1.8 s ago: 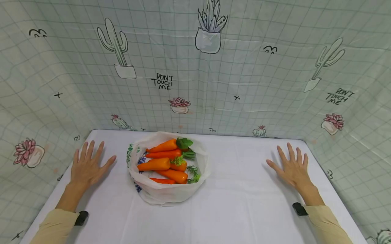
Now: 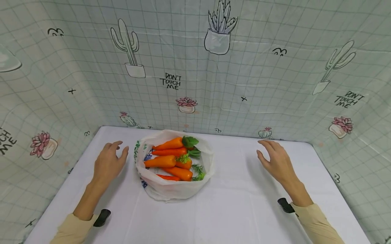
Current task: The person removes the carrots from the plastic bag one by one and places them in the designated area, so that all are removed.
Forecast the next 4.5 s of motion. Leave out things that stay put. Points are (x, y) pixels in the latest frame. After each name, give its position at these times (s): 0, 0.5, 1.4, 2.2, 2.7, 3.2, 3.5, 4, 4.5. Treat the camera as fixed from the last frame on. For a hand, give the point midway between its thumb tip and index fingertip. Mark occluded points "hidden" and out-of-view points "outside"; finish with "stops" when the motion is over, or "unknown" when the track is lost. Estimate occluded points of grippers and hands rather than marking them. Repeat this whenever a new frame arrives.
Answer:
orange carrot with feathery leaves: (162, 161) (162, 161) (162, 161) (162, 161) (162, 161) (161, 161) (163, 161) (169, 159) (177, 154)
left hand: (127, 145) (137, 147) (144, 158) (143, 163) stops
right hand: (259, 146) (244, 143) (212, 141) (185, 144) (169, 155) (165, 161) (168, 162) (176, 161) (187, 155)

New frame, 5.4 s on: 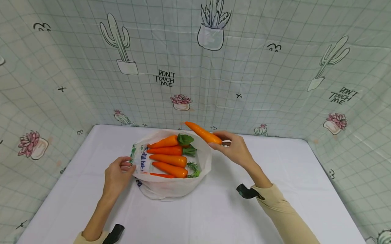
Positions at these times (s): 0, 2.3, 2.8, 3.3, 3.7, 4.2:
orange carrot with feathery leaves: (205, 134) hidden (225, 153) stops
left hand: (135, 162) (135, 163) (133, 158) (141, 157) (158, 168) (168, 181)

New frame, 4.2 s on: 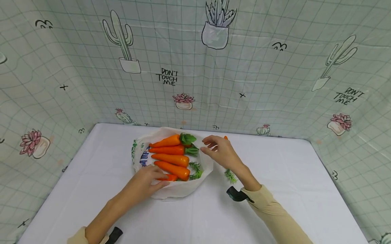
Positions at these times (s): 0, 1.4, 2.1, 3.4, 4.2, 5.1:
red-orange carrot with green stalks: (168, 178) (160, 180) (160, 179) (178, 150) (202, 137) (226, 131)
left hand: (170, 180) (167, 196) (164, 197) (168, 191) (186, 193) (178, 182)
right hand: (204, 145) (164, 175) (164, 180) (181, 159) (202, 142) (229, 134)

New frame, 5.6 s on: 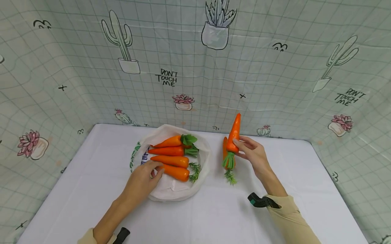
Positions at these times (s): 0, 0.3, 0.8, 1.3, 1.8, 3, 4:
red-orange carrot with green stalks: (234, 135) (237, 137) (239, 142) (238, 147) (235, 151) stops
left hand: (166, 169) (159, 159) (151, 149) (145, 147) (142, 150) (149, 157) (149, 158)
right hand: (237, 138) (240, 141) (243, 145) (243, 148) (239, 153) (241, 148) (210, 137)

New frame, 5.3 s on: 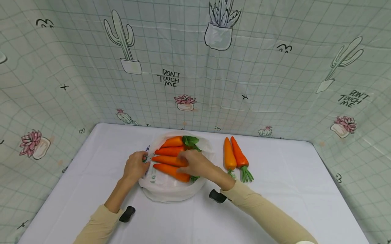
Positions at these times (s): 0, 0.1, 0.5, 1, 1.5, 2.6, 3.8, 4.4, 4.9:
orange carrot with feathery leaves: (173, 171) (173, 171) (171, 171) (170, 172) (177, 161) (225, 124) (251, 136) (253, 145) (251, 153)
left hand: (151, 158) (151, 158) (150, 158) (152, 155) (155, 146) (158, 151) (151, 145) (152, 145) (153, 147)
right hand: (179, 166) (179, 167) (176, 173) (172, 170) (183, 167) (227, 128) (254, 138) (255, 145) (253, 153)

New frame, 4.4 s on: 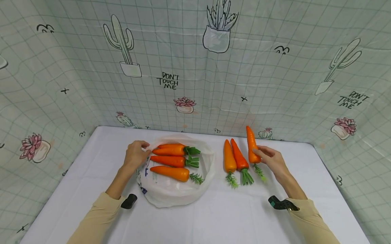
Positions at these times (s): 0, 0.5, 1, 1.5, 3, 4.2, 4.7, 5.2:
orange carrot with feathery leaves: (252, 146) (250, 155) (248, 157) stops
right hand: (255, 147) (253, 155) (251, 156) (251, 151) (217, 140) (180, 157) (175, 171) (175, 175)

